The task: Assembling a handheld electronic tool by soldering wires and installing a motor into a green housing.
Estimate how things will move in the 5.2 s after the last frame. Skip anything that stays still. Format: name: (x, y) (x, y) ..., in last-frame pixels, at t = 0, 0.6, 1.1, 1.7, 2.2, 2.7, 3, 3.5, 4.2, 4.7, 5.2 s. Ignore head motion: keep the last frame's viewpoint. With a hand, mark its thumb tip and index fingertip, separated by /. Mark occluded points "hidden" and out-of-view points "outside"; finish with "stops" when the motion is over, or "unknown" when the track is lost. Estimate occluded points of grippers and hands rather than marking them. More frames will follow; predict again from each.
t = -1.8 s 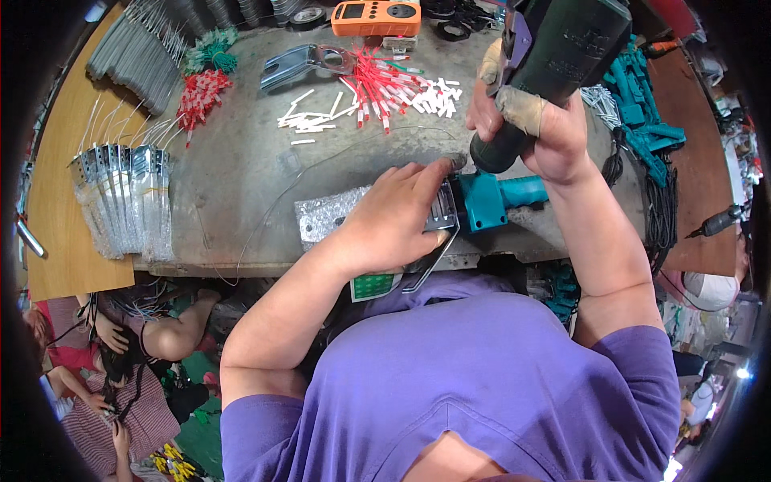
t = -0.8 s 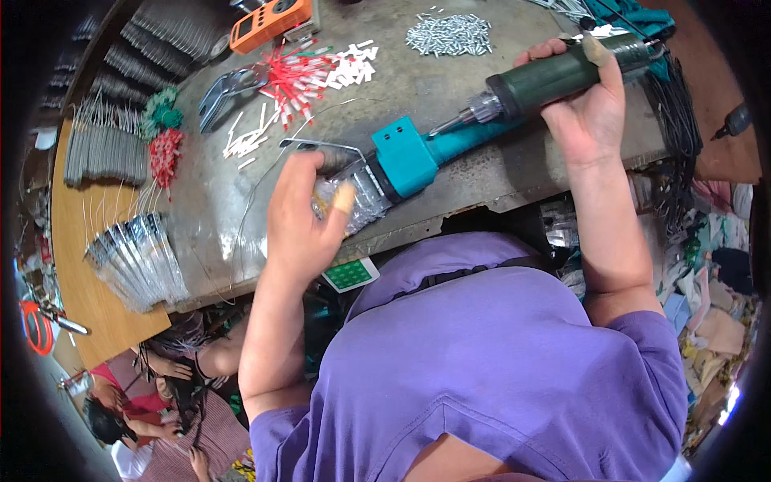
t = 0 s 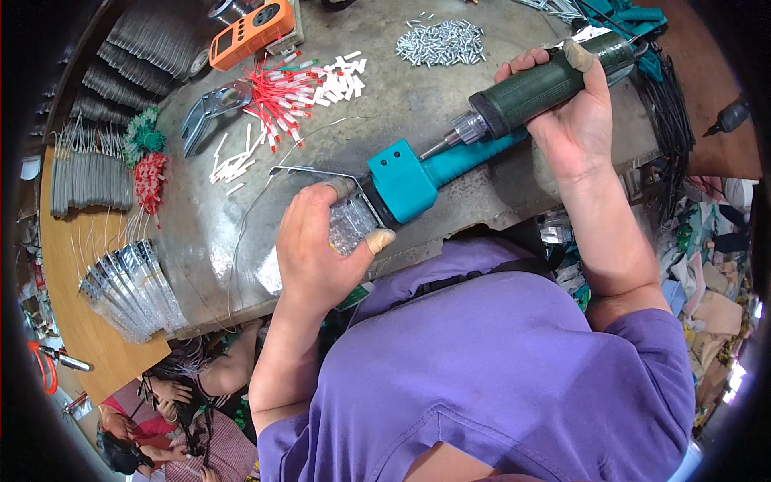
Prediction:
dark green electric screwdriver: (542, 88) (540, 111) (571, 143) (551, 154) (557, 166) (643, 79) hidden hidden hidden hidden (626, 135)
assembled teal tool with bubble-wrapped plate: (401, 183) (400, 185) (401, 182) (400, 186) (401, 185) (404, 184) (395, 184) (358, 222) (282, 186) (272, 201) (272, 201)
green sticker sheet: (355, 296) (355, 296) (355, 296) (355, 296) (355, 296) (355, 296) (355, 296) (355, 296) (355, 296) (348, 293) (334, 290)
left hand: (385, 236)/(338, 191) (387, 235)/(331, 187) (386, 236)/(324, 183) (384, 235)/(335, 188) (382, 228)/(339, 191) (353, 261)/(309, 230) (348, 263)/(311, 225) (348, 283)/(305, 256) (307, 252)/(258, 226) (344, 307)/(316, 296) (342, 293)/(293, 283)
right hand: (578, 52)/(552, 51) (572, 48)/(549, 53) (598, 87)/(574, 89) (600, 87)/(579, 91) (601, 96)/(579, 95) (619, 78)/(631, 68) (600, 49)/(610, 33) unknown

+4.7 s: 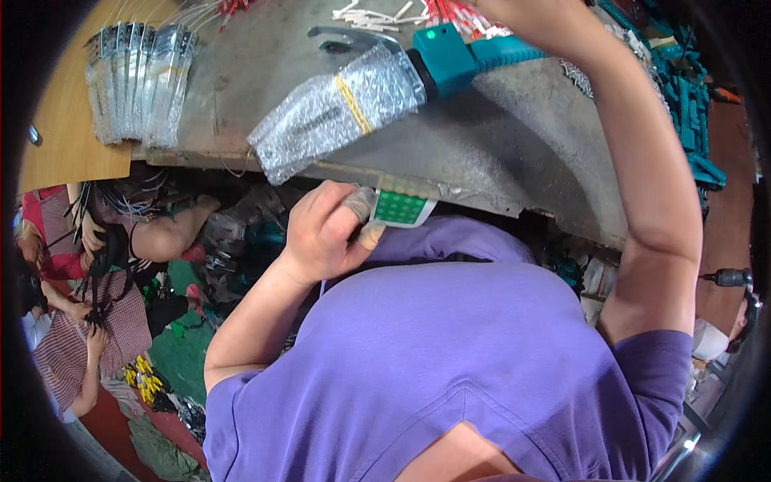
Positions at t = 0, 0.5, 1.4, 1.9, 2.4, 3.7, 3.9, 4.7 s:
assembled teal tool with bubble-wrapped plate: (442, 63) (442, 63) (442, 63) (442, 63) (439, 69) (464, 60) (441, 73) (254, 283)
green sticker sheet: (399, 207) (388, 196) (387, 194) (383, 194) (401, 208) stops
left hand: (379, 220)/(365, 189) (382, 206)/(341, 163) (381, 207)/(342, 168) (379, 204)/(338, 166) (395, 136)/(362, 68) (418, 121)/(393, 60) (373, 182)/(328, 109) (180, 320)/(181, 309)
right hand: outside (408, 207)/(392, 178) (397, 204)/(376, 164) (400, 200)/(372, 165) (505, 44)/(481, 1) unknown

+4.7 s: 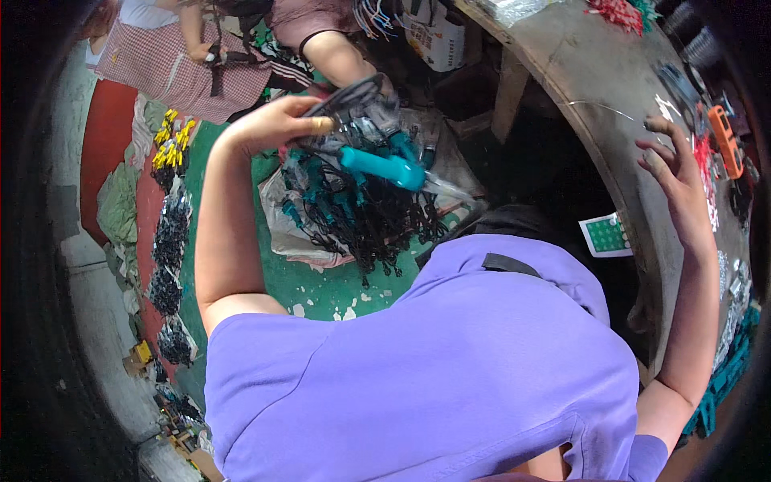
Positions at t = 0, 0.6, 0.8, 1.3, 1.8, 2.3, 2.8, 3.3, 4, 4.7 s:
assembled teal tool with bubble-wrapped plate: (404, 175) (367, 169) (367, 169) hidden hidden hidden hidden hidden hidden hidden
bubble-wrapped heating plate with wires: hidden hidden hidden outside outside (573, 82) (603, 165) (598, 186) (600, 177) (609, 174)
bent metal stand bracket: hidden hidden hidden (685, 85) (682, 86) (720, 145) (730, 249) (692, 226) (691, 214) (704, 215)
black plastic ring spacer: hidden hidden hidden hidden hidden hidden hidden hidden (732, 206) (676, 280)
left hand: (334, 127)/(336, 123) (314, 239)/(311, 232) (370, 209)/(371, 200) outside outside (618, 116)/(644, 74) (637, 206)/(679, 199) (638, 249)/(675, 237) (661, 274)/(669, 277) (664, 277)/(696, 268)
right hand: (649, 155)/(648, 119) (675, 196)/(673, 175) (674, 227)/(675, 202) (669, 229)/(672, 213) (681, 103)/(689, 98) (718, 153)/(710, 151) (716, 258)/(710, 247) (681, 246)/(680, 246) (725, 207)/(726, 210) (659, 289)/(681, 275)

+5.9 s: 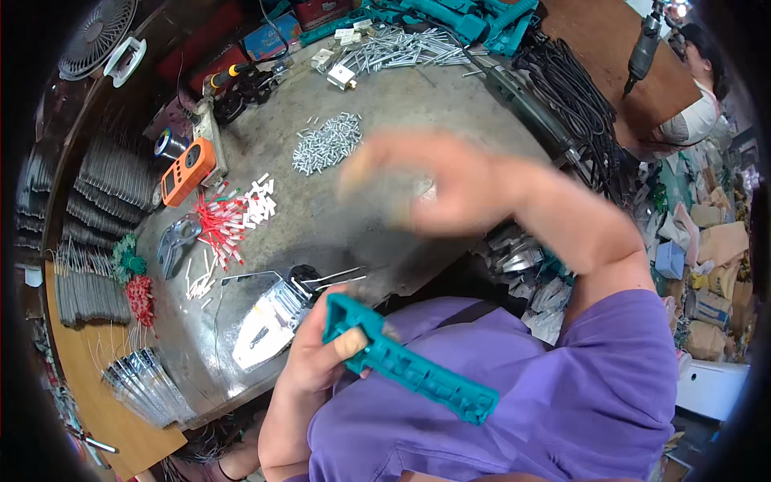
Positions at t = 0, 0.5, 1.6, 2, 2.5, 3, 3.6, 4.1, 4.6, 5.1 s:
bubble-wrapped heating plate with wires: (272, 323) (272, 323) (272, 323) (272, 323) (272, 323) (272, 321) (306, 304) (279, 324) stops
bent metal stand bracket: (259, 276) (259, 276) (259, 276) (259, 276) (250, 270) (242, 265) (284, 263) (261, 263) (249, 264) (249, 263)
teal plastic housing half: (404, 361) (392, 374) (362, 323) (293, 248) (273, 270) (362, 226) (349, 233) (345, 233) (344, 241) (345, 244)
long silver screw: hidden (442, 45) (326, 299) hidden hidden hidden hidden hidden (359, 251) (360, 255)
left hand: (361, 343)/(358, 289) (352, 364)/(348, 318) (333, 334)/(314, 298) (263, 314)/(277, 288) (251, 300)/(245, 269) (341, 287)/(288, 233) (330, 308)/(254, 258) (335, 299)/(277, 252) (341, 312)/(270, 255) (339, 312)/(273, 258)
right hand: (410, 198)/(385, 188) (458, 57)/(440, 44) (344, 306)/(301, 277) (274, 271)/(251, 224) (281, 233)/(254, 235) (413, 212)/(349, 207) (393, 219)/(342, 220) (390, 220)/(341, 218) (385, 228)/(335, 229) (381, 235)/(337, 232)

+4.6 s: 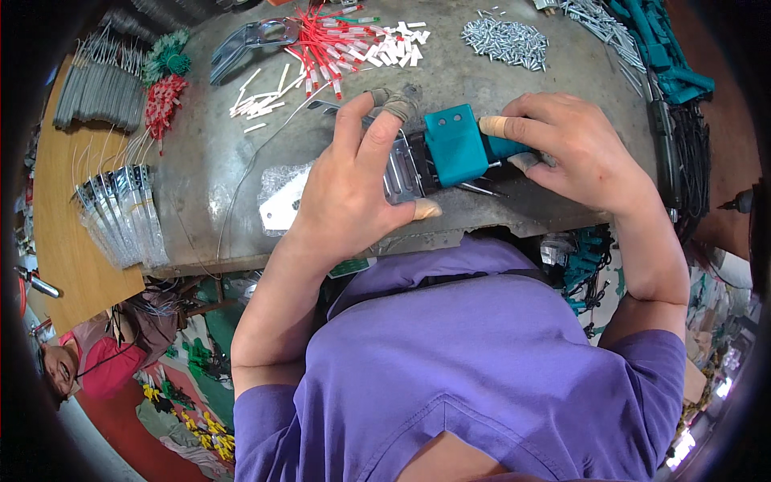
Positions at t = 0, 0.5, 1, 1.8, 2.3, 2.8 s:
bubble-wrapped heating plate with wires: (316, 193) (315, 194) (310, 193) (302, 197) stops
teal plastic housing half: (485, 145) (481, 147) (482, 142) (472, 145) (474, 151) (465, 152)
left hand: (428, 216)/(391, 109) (422, 213)/(398, 114) (425, 204)/(418, 119) (423, 206)/(403, 118) (423, 210)/(403, 118) (433, 207)/(425, 131)
right hand: (529, 158)/(492, 127) (520, 163)/(489, 131) (512, 158)/(483, 121) (511, 153)/(485, 119) (504, 167)/(489, 133) (487, 179)/(487, 121)

